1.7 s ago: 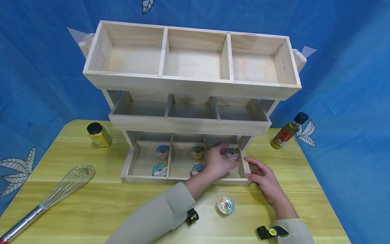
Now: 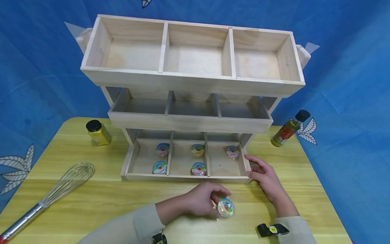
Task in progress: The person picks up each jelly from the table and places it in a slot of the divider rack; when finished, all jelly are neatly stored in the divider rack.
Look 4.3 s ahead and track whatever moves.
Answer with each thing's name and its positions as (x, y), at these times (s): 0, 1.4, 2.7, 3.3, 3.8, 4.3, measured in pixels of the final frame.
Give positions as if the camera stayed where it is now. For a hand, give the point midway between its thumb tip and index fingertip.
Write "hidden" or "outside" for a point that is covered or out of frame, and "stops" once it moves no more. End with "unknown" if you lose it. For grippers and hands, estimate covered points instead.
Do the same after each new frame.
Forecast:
small jelly cup with colorful lid: (225, 208) (227, 206) (233, 161) (233, 167) (236, 170) (236, 169)
left hand: (225, 205) (230, 206) (236, 161) (237, 169) stops

